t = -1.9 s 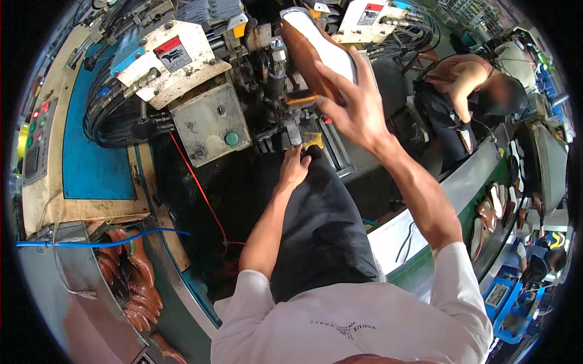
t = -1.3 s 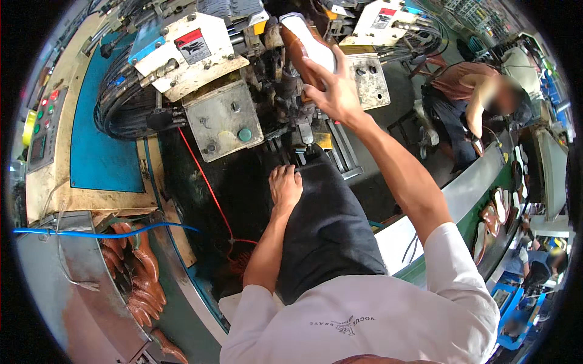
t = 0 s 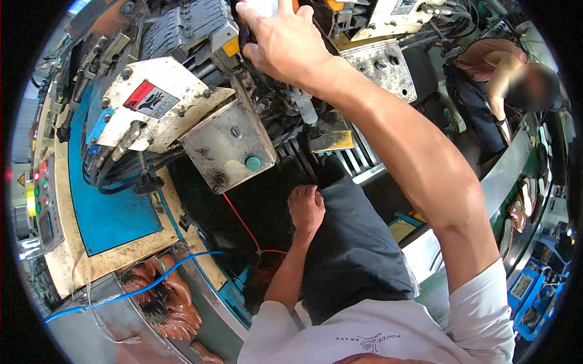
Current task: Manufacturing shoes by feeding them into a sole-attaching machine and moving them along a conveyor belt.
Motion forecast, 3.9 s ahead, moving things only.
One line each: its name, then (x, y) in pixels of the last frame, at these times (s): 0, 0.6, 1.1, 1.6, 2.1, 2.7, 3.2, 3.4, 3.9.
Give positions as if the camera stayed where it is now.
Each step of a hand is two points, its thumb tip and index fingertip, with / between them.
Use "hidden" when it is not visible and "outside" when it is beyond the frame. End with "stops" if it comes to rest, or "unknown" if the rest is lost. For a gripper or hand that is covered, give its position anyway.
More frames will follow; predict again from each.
left hand: (316, 194)/(315, 188) (309, 190)/(306, 185) (304, 196)/(298, 189) (306, 192)/(302, 187) (305, 192)/(301, 188) (306, 192)/(302, 188) (306, 188)/(302, 188) (306, 187)/(301, 189) (304, 185)/(300, 183)
right hand: (257, 41)/(250, 2) (298, 149)/(290, 120) (322, 204)/(323, 191) (319, 199)/(323, 193) (318, 199)/(322, 193) (319, 197)/(322, 191) (320, 196)/(324, 190) (319, 195)/(323, 188) (324, 198)/(326, 185)

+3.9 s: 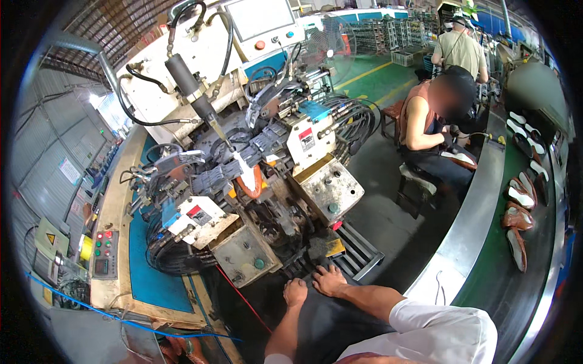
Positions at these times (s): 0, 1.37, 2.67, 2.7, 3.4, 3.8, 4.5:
brown leather shoe with white insole: (248, 175) (264, 209) outside outside outside stops
left hand: (301, 280)/(300, 280) (255, 209)/(253, 198) outside outside outside outside (388, 301)/(395, 300)
right hand: (314, 284)/(315, 276) (322, 277)/(322, 270) (335, 261)/(330, 251) (336, 260)/(332, 250) (346, 268)/(341, 258) (328, 294)/(324, 283) (487, 318)/(493, 314)

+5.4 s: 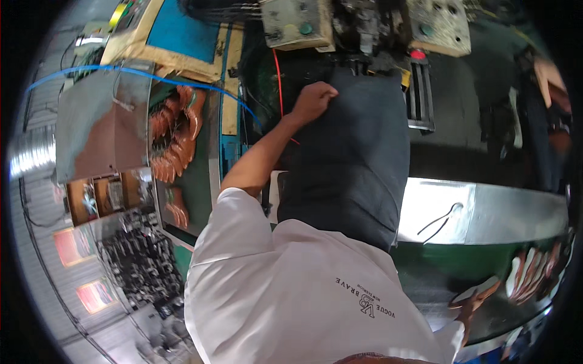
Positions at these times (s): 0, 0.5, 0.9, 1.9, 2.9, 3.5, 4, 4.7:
brown leather shoe with white insole: (475, 293) (450, 276) (426, 114) (356, 127) (353, 115) (344, 116) (345, 124) (336, 127)
glossy brown lace-up shoe: (194, 111) (194, 111) (194, 111) (185, 115) (190, 92) (198, 87) stops
left hand: (328, 94)/(335, 92) (382, 112)/(391, 109) (434, 137)/(428, 99) (194, 134)/(184, 125) (213, 99)/(206, 93) (352, 89)/(357, 70) (346, 85)/(355, 71) (344, 77)/(346, 74)
right hand: (473, 276)/(484, 272) (456, 278)/(461, 278) (456, 153)/(453, 141) (398, 131)/(391, 138) (393, 129)/(387, 138) (369, 137)/(377, 135) (371, 99)/(374, 81) (360, 82)/(369, 88)

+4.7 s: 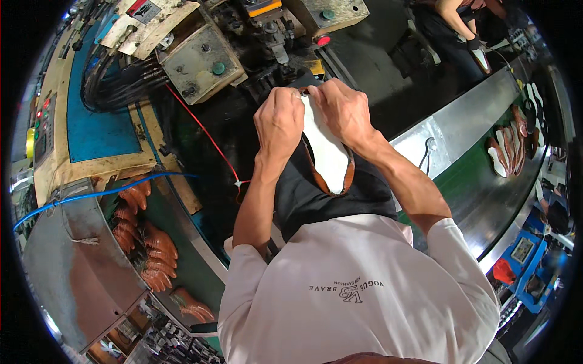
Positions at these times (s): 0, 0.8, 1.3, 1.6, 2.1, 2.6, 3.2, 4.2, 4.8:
brown leather shoe with white insole: (326, 146) (325, 144) (334, 139) (338, 137) (334, 127) (336, 125) outside outside (264, 5)
left hand: (296, 96)/(296, 93) (308, 106)/(308, 88) (329, 154)/(320, 130) (332, 154)/(329, 134) (311, 89)/(308, 82) (307, 90)/(308, 83) (297, 92)/(292, 86) (292, 94)/(288, 88) (289, 97)/(286, 92)
right hand: (313, 93)/(323, 95) (312, 119)/(315, 89) (355, 153)/(353, 127) (344, 179)/(345, 134) (350, 174)/(336, 144) (352, 171)/(340, 145) (266, 1)/outside (252, 11)/outside (276, 44)/(280, 36)

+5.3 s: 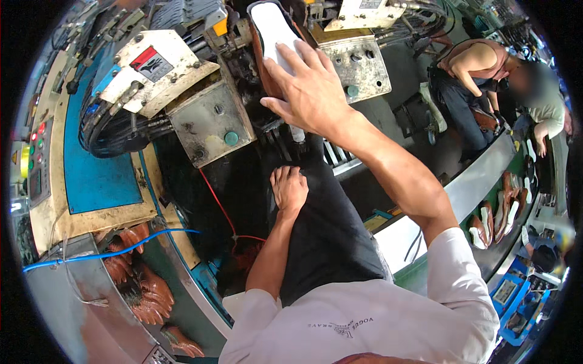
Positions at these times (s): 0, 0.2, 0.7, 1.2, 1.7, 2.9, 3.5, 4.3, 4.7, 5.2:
brown leather shoe with white insole: (278, 47) (276, 45) (246, 9) outside outside (252, 54) (252, 71) (323, 224) (325, 219) (327, 219)
metal pliers: (415, 244) (415, 244) (415, 244) (415, 244) hidden (418, 239) (402, 220) (339, 227) (344, 218) (350, 216)
left hand: (300, 174)/(297, 169) (299, 172)/(297, 166) (299, 175)/(297, 168) (300, 175)/(298, 167) (312, 169)/(311, 161) (232, 56)/(240, 53) (243, 68)/(237, 56) (324, 227)/(298, 204) (328, 224)/(300, 202) (327, 206)/(300, 193)
right hand: (266, 99)/(270, 60) (265, 94)/(261, 58) (236, 31)/(243, 6) (232, 24)/(241, 2) (346, 147)/(344, 125) (412, 231)/(404, 229) (379, 211)/(369, 221) (348, 221)/(354, 216) (346, 215)/(357, 210) (353, 215)/(363, 212)

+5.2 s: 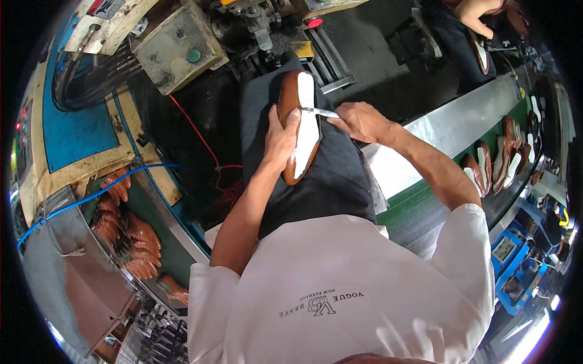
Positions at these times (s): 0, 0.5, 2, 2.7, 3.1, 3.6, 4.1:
metal pliers: (321, 113) (312, 98) (320, 143) (317, 139) (311, 132) (314, 111) (338, 97)
left hand: (299, 111)/(272, 105) (296, 140)/(274, 120) (307, 157)/(290, 134) (299, 141)/(280, 122) (300, 140)/(282, 114) (302, 128)/(281, 109) (301, 118)/(293, 105)
right hand: (331, 123)/(345, 121) (316, 114)/(334, 117) (338, 154)/(341, 140) (331, 146)/(343, 140) (322, 137)/(337, 139) (323, 121)/(337, 123) (335, 113)/(340, 102)

